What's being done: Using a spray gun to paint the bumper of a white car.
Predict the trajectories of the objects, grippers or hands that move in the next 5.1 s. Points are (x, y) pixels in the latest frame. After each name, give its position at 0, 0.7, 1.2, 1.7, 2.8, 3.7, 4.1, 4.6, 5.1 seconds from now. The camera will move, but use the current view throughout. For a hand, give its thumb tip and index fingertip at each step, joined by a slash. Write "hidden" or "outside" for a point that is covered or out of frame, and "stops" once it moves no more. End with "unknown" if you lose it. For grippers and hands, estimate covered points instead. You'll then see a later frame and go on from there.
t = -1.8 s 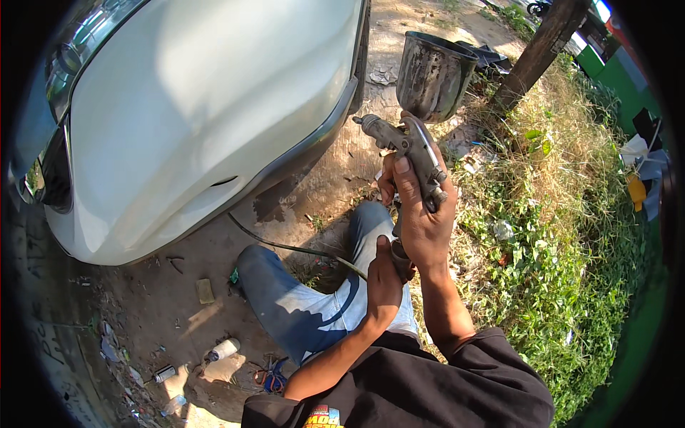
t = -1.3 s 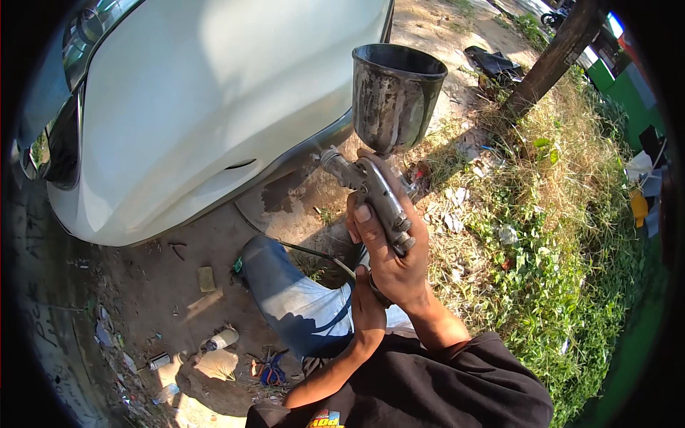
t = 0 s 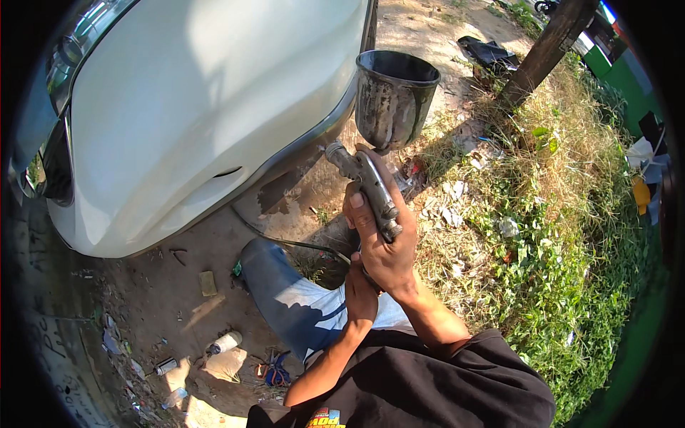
metal spray gun with paint cup: (370, 175) (419, 145) (425, 147) (362, 186) (442, 115) (369, 151) (412, 130) (446, 105) (389, 143)
dark green air hose: (304, 245) (309, 242) (307, 246) (296, 257) (313, 242) (298, 250) (308, 243) (313, 237) (305, 247)
left hand: (359, 259)/(374, 267) (372, 236)/(405, 262) (375, 243)/(409, 268) (350, 276)/(382, 282) (396, 221)/(435, 247) (364, 259)/(390, 267) (380, 237)/(419, 259) (398, 213)/(435, 239) (373, 244)/(405, 261)
right hand: (356, 198)/(370, 152) (397, 168)/(411, 127) (405, 170)/(415, 131) (340, 226)/(349, 166) (423, 132)/(417, 118) (348, 192)/(357, 130) (389, 158)/(401, 111) (421, 126)/(434, 85) (375, 174)/(384, 119)

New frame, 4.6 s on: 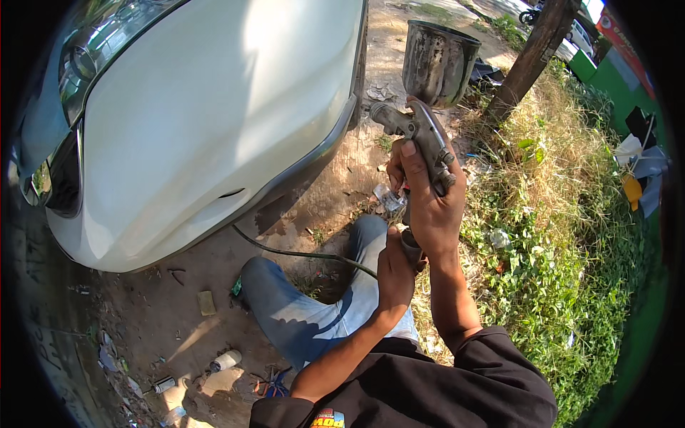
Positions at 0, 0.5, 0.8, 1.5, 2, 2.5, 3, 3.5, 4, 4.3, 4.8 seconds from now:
metal spray gun with paint cup: (424, 128) (375, 166) (401, 126) (435, 70) (398, 113) (425, 56) (439, 22) (429, 33) (406, 100) (414, 77) (446, 21)
dark green air hose: (308, 255) (302, 265) (311, 251) (336, 215) (329, 229) (362, 187) (373, 160) (368, 168) (347, 210) (355, 198) (368, 168)
left hand: (386, 229)/(422, 252) (365, 259)/(396, 274) (379, 226)/(410, 245) (402, 175)/(431, 190) (388, 210)/(413, 215) (414, 152)/(439, 163) (425, 115)/(452, 129) (419, 127)/(443, 138) (404, 199)/(420, 194) (408, 176)/(430, 182) (423, 119)/(454, 140)
right hand: (401, 149)/(412, 111) (362, 194)/(368, 145) (384, 145)/(391, 106) (421, 80)/(423, 53) (401, 121)/(399, 91) (425, 62)/(420, 40) (437, 23)/(426, 23) (430, 35)/(416, 26) (423, 100)/(413, 73) (424, 81)/(415, 54) (440, 23)/(428, 16)

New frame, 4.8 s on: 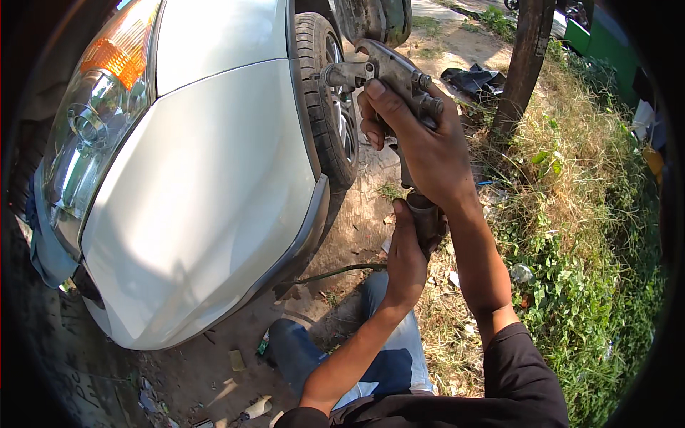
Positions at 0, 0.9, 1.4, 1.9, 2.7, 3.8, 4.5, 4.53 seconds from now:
metal spray gun with paint cup: (390, 71) (369, 191) (404, 104) (389, 146) (381, 115) (383, 183) (401, 103) (405, 108)
dark green air hose: (336, 272) (329, 311) (338, 291) (335, 301) (334, 297) (332, 312) (340, 288) (341, 291)
left hand: (392, 204)/(436, 214) (384, 298)/(407, 283) (391, 235)/(434, 249) (391, 268)/(422, 262) (380, 247)/(424, 258) (385, 287)/(414, 293) (392, 227)/(433, 240) (392, 232)/(433, 243)
right hand: (368, 89)/(360, 76) (358, 223)/(352, 173) (380, 126)/(373, 93) (365, 179)/(363, 127) (354, 146)/(353, 99) (371, 209)/(367, 164) (384, 119)/(372, 98) (385, 126)/(374, 106)

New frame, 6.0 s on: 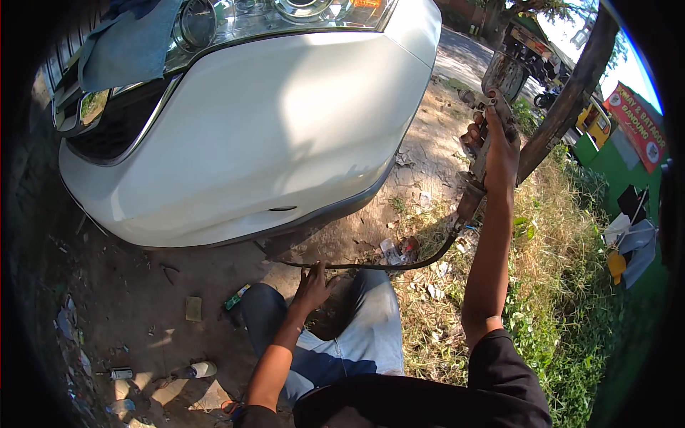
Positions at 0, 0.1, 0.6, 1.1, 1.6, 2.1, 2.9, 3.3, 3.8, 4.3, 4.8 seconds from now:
metal spray gun with paint cup: (499, 113) (500, 118) (464, 199) (468, 208) (428, 231) (431, 225) (439, 227) (417, 235) (454, 212) (455, 217) (425, 238)
dark green air hose: (355, 266) (355, 269) (332, 311) (321, 320) (316, 321) (317, 320) (316, 323) (315, 322) (318, 320) (315, 325) (311, 329)
left hand: (336, 276)/(329, 264) (332, 277)/(324, 265) (311, 311)/(305, 302) (303, 320)/(295, 309) (304, 322)/(296, 313) (305, 322)/(296, 313) (302, 325)/(295, 314) (302, 325)/(295, 315) (303, 322)/(294, 312) (299, 327)/(292, 316) (294, 332)/(287, 323)
right hand: (489, 108)/(481, 110) (492, 113)/(485, 114) (455, 207)/(442, 208) (459, 213)/(448, 220) (415, 247)/(420, 212) (418, 238)/(423, 206) (428, 238)/(430, 213) (404, 251)/(407, 216) (440, 220)/(438, 200) (440, 223)/(433, 214) (411, 251)/(412, 220)

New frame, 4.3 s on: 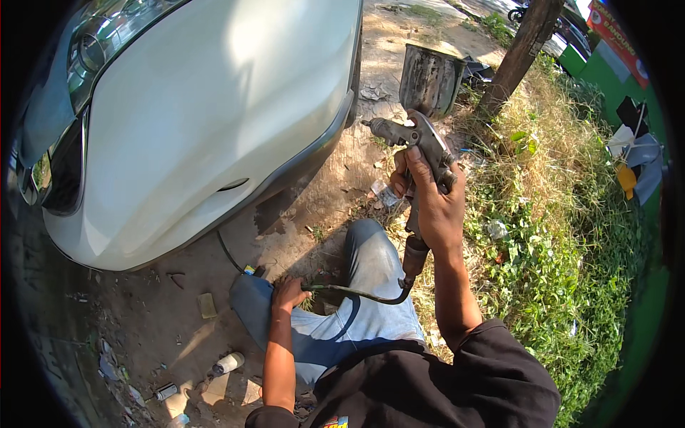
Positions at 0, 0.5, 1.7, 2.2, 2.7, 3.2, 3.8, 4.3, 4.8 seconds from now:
metal spray gun with paint cup: (428, 140) (392, 175) (424, 130) (396, 170) (404, 152) (442, 106) (414, 142) (377, 161) (405, 132)
dark green air hose: (325, 287) (323, 292) (330, 280) (331, 283) (330, 281) (333, 268) (328, 273) (324, 272) (322, 269)
left hand: (310, 294)/(301, 283) (308, 299)/(299, 291) (311, 285)/(304, 279) (310, 288)/(307, 283) (317, 289)/(305, 282) (316, 277)/(306, 270) stops
right hand: (410, 152)/(401, 143) (376, 195)/(373, 156) (414, 141)/(408, 146) (387, 193)/(385, 162) (396, 168)/(387, 164) (434, 118)/(429, 118) (404, 159)/(394, 139) (363, 187)/(362, 146) (391, 151)/(385, 120)

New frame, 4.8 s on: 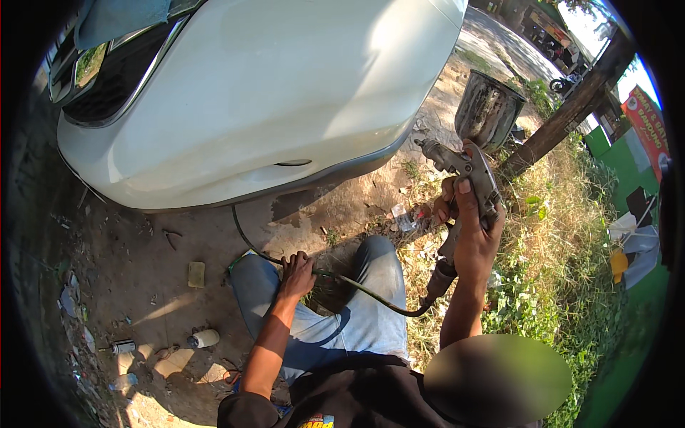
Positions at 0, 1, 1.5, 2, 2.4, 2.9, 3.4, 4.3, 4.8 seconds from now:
metal spray gun with paint cup: (476, 170) (444, 277) (390, 307) (390, 272) (374, 279) (362, 330) (357, 323) (540, 175) (479, 185)
dark green air hose: (325, 273) (370, 266) (342, 214) (420, 268) (415, 272) (380, 275) (249, 234) (341, 244) (364, 255)
left hand: (314, 277)/(311, 264) (261, 280)/(252, 270) (241, 310)/(238, 310) (257, 319)/(248, 308) (263, 316)/(250, 304) (276, 313)/(255, 307) (272, 306)/(258, 300) (374, 299)/(376, 285) (369, 312)/(371, 304)
right hand: (464, 182)/(461, 156) (426, 297)/(444, 263) (374, 332)/(393, 306) (383, 304)/(400, 272) (377, 318)/(382, 283) (358, 355)/(365, 330) (340, 355)/(339, 342) (533, 190)/(516, 180) (469, 192)/(479, 166)

